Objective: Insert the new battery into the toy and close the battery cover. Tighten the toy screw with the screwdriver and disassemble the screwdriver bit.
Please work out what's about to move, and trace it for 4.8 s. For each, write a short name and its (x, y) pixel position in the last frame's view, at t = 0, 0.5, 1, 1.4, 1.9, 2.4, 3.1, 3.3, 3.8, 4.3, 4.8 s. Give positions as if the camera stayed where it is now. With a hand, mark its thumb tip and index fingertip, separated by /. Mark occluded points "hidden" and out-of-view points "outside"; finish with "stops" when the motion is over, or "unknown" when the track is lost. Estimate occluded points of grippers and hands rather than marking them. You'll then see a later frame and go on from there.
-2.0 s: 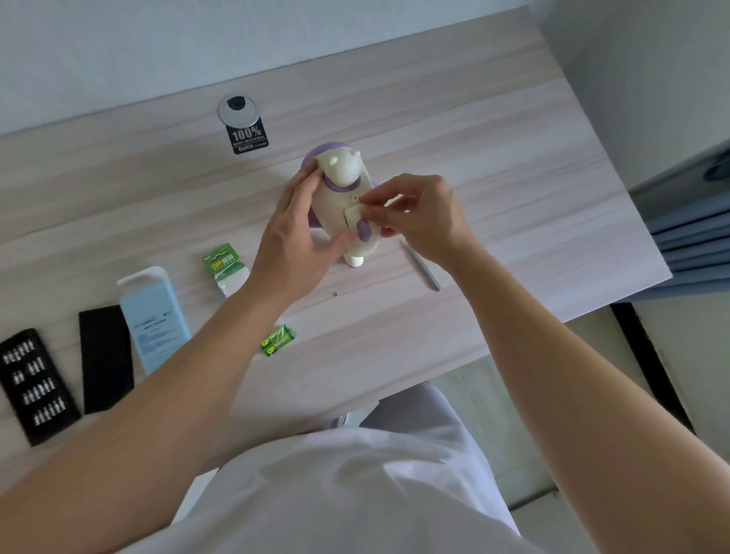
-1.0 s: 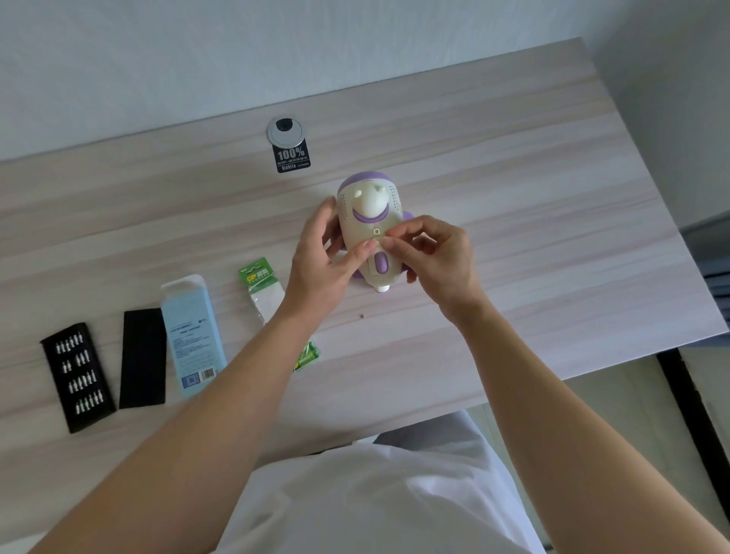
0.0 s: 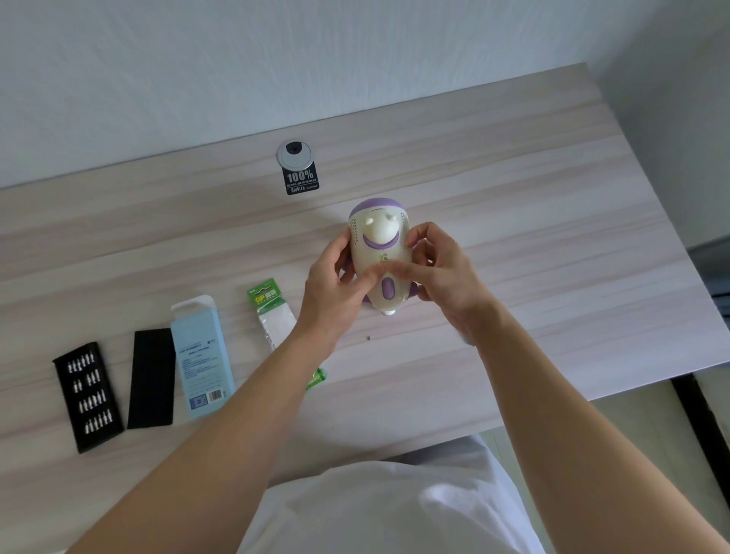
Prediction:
cream battery cover with purple fin: (388, 283) (382, 282) (386, 280) (390, 281) (389, 283) (389, 284) (399, 279) (395, 278) (400, 274) stops
silver screwdriver handle: (465, 330) (465, 330) (465, 330) (465, 330) (465, 330) (465, 330) (465, 330) (465, 330) (465, 330) (459, 313) (456, 321)
left hand: (381, 267)/(363, 231) (377, 273)/(367, 228) (380, 278)/(364, 229) (383, 268)/(368, 226) (384, 275)/(361, 230) (382, 293)/(357, 234) (387, 271)/(360, 232) (382, 271)/(354, 232) (336, 295)/(328, 285) (356, 360)/(352, 352) (368, 346)/(363, 345)
right hand: (387, 266)/(406, 250) (395, 265)/(402, 252) (395, 262)/(407, 256) (389, 266)/(410, 256) (392, 267)/(409, 258) (395, 268)/(411, 259) (404, 265)/(412, 256) (401, 264)/(410, 257) (453, 268)/(455, 268) (449, 313)/(466, 313) (442, 321)/(463, 320)

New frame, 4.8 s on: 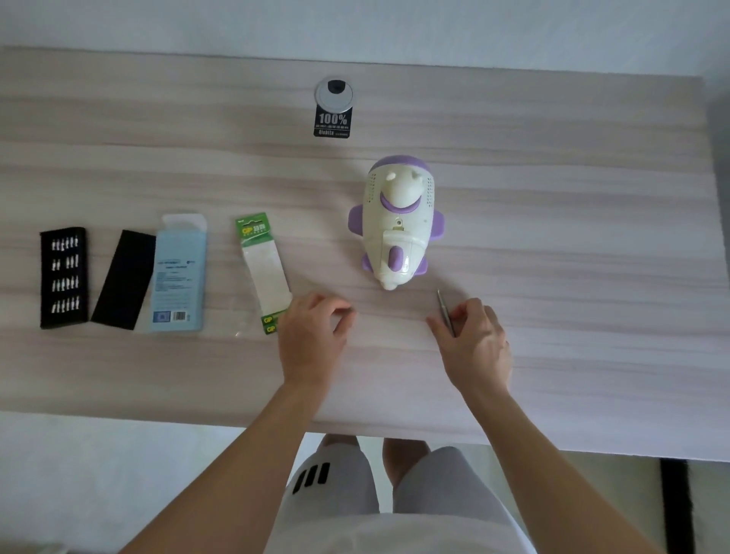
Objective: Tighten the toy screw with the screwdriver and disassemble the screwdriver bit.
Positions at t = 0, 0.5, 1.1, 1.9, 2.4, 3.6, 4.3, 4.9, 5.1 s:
tiny screw: (354, 311) (353, 305) (339, 281) (335, 182) (368, 219) (406, 217) (409, 216) (403, 217) (401, 216)
silver screwdriver handle: (448, 322) (449, 320) (462, 308) (483, 226) (515, 233) (460, 220) (450, 222) stops
small screwdriver bit: (439, 294) (437, 293) (442, 282) (428, 166) (457, 181) (420, 262) (413, 263) (406, 262) (404, 262)
left hand: (349, 317)/(344, 314) (349, 308)/(343, 313) (333, 286)/(339, 290) (338, 204)/(337, 191) (365, 233)/(361, 229) (397, 222)/(399, 219) (399, 225)/(404, 214) (392, 224)/(398, 214) (392, 224)/(400, 214)
right hand: (434, 317)/(457, 323) (439, 317)/(456, 326) (464, 304)/(462, 314) (476, 227)/(439, 213) (503, 239)/(504, 206) (449, 221)/(437, 237) (440, 220)/(430, 240) (434, 221)/(424, 237) (432, 221)/(423, 237)

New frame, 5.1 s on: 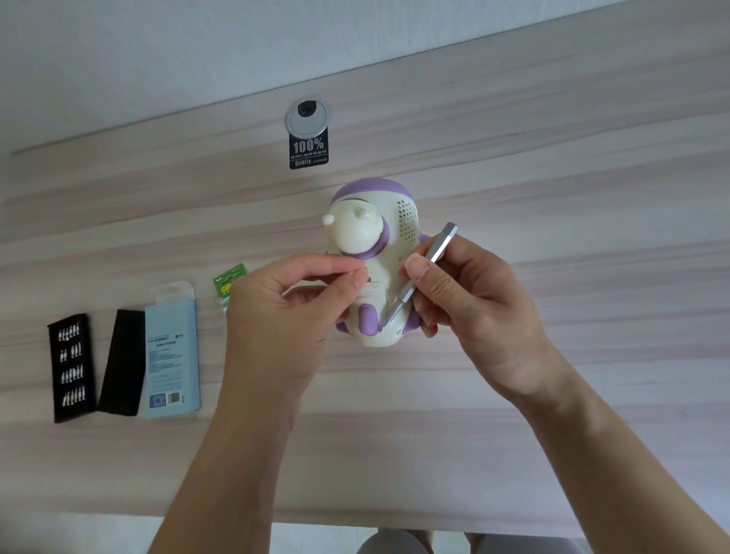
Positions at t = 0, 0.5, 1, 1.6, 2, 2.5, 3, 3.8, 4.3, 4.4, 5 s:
tiny screw: (365, 267) (364, 271) hidden hidden hidden (381, 273) stops
silver screwdriver handle: (425, 265) (422, 266) (418, 266) (434, 264) (430, 264) (477, 255) (449, 281) (416, 275) (414, 275) (413, 273) (405, 290)
small screwdriver bit: (383, 326) (380, 327) (376, 328) (395, 326) (392, 326) (417, 307) (372, 272) (358, 269) stops
left hand: (361, 276)/(363, 265) (364, 279)/(361, 267) (360, 283)/(349, 271) (385, 276)/(365, 267) (373, 273)/(355, 275) (372, 275)/(352, 276) (356, 294)/(329, 179) (384, 298)/(382, 204) (383, 294)/(382, 202) (383, 295)/(382, 201) (376, 295)/(379, 201)
right hand: (412, 263)/(409, 282) (411, 262)/(405, 283) (407, 263)/(404, 283) (425, 259)/(418, 280) (422, 262)/(415, 283) (465, 238)/(453, 268) (436, 270)/(421, 269) (408, 265)/(397, 267) (404, 263)/(397, 265) (402, 261)/(398, 263) (386, 276)/(388, 269)

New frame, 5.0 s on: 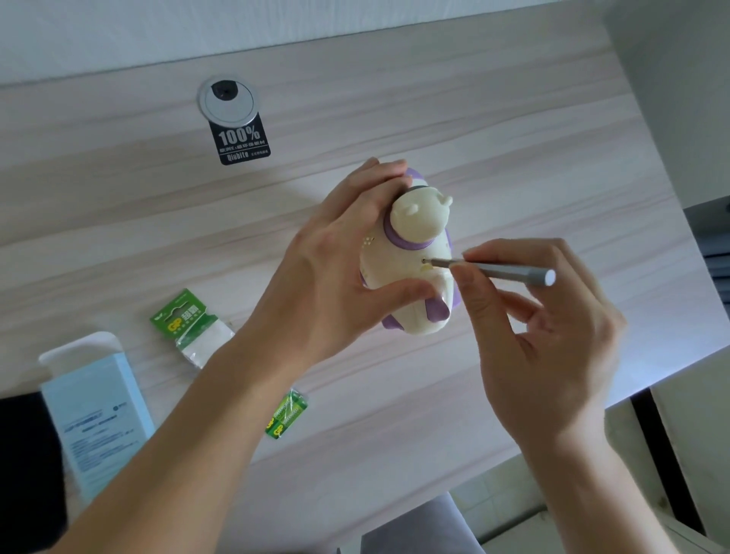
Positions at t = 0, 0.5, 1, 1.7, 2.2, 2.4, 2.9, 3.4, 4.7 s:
silver screwdriver handle: (502, 272) (502, 257) (483, 251) (482, 247) (472, 250) (475, 241) (493, 251) (472, 248) (486, 246)
left hand: (443, 285)/(406, 191) (430, 288)/(406, 191) (431, 283)/(407, 189) stops
right hand: (473, 263)/(473, 256) (470, 261)/(483, 266) (458, 252)/(495, 268) (458, 252)/(475, 252) (446, 256)/(476, 254) (433, 245)/(511, 264) (452, 246)/(501, 266) (457, 267)/(481, 262) (454, 245)/(507, 261)

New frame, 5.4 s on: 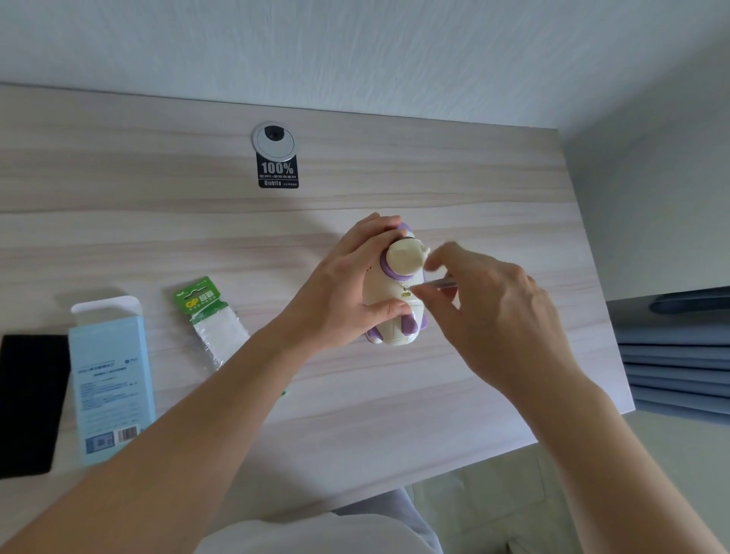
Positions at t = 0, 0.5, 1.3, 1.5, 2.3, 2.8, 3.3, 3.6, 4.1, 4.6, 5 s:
silver screwdriver handle: (441, 283) (441, 287) (440, 288) (444, 285) (452, 298) (457, 305) (487, 318) (493, 338) (389, 454) outside outside
small screwdriver bit: (409, 288) (409, 287) (410, 288) (411, 289) (412, 293) (412, 296) (456, 294) (475, 307) (349, 436) outside outside
left hand: (405, 304)/(401, 236) (405, 304)/(401, 236) (407, 305)/(403, 237) (404, 305)/(402, 236) (405, 306)/(405, 245) (426, 331)/(418, 242) (358, 325)/(335, 261) (323, 380)/(315, 345) (346, 487)/(345, 470) outside outside
right hand: (423, 283)/(436, 281) (427, 287)/(440, 290) (429, 290)/(445, 297) (417, 279)/(462, 305) (419, 280)/(449, 296) (441, 298)/(442, 324) (478, 319)/(471, 320) (490, 346)/(480, 349) (398, 467)/(392, 468) outside outside

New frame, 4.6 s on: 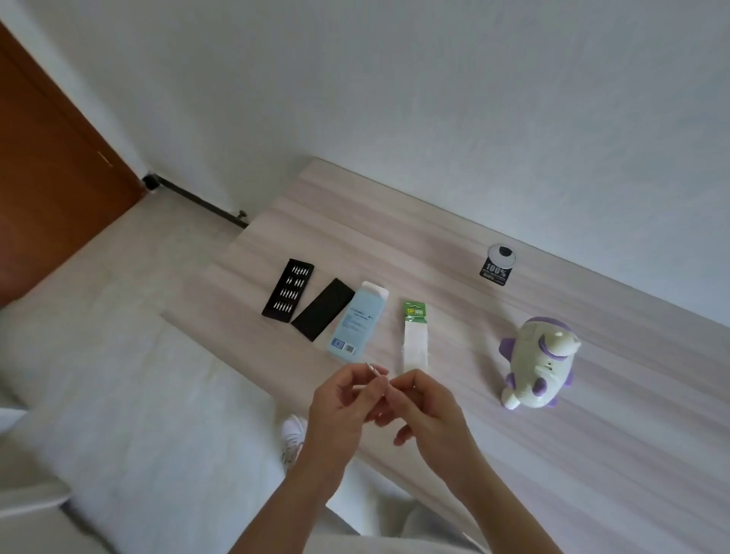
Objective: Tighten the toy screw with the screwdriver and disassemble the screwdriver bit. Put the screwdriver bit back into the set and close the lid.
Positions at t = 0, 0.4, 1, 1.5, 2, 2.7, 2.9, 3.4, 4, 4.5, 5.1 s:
silver screwdriver handle: (386, 386) (287, 331) (253, 260) (275, 264) (239, 275) (266, 267) (270, 272) (272, 275) stops
small screwdriver bit: (371, 367) (274, 303) (265, 255) (309, 244) (286, 267) (295, 275) (292, 277) stops
left hand: (381, 380)/(385, 378) (279, 313)/(287, 316) (264, 264)/(261, 263) (280, 264)/(279, 267) (240, 274)/(241, 280) (266, 266)/(266, 270) (269, 271)/(269, 273) (272, 274)/(270, 275) stops
right hand: (388, 392)/(384, 397) (293, 311)/(290, 314) (266, 255)/(263, 254) (317, 244)/(309, 244) (291, 268)/(288, 266) (296, 278)/(292, 279) (294, 277)/(293, 282) (292, 276)/(290, 281) (287, 278)/(294, 283) (287, 277)/(292, 286) (291, 280)/(291, 280)

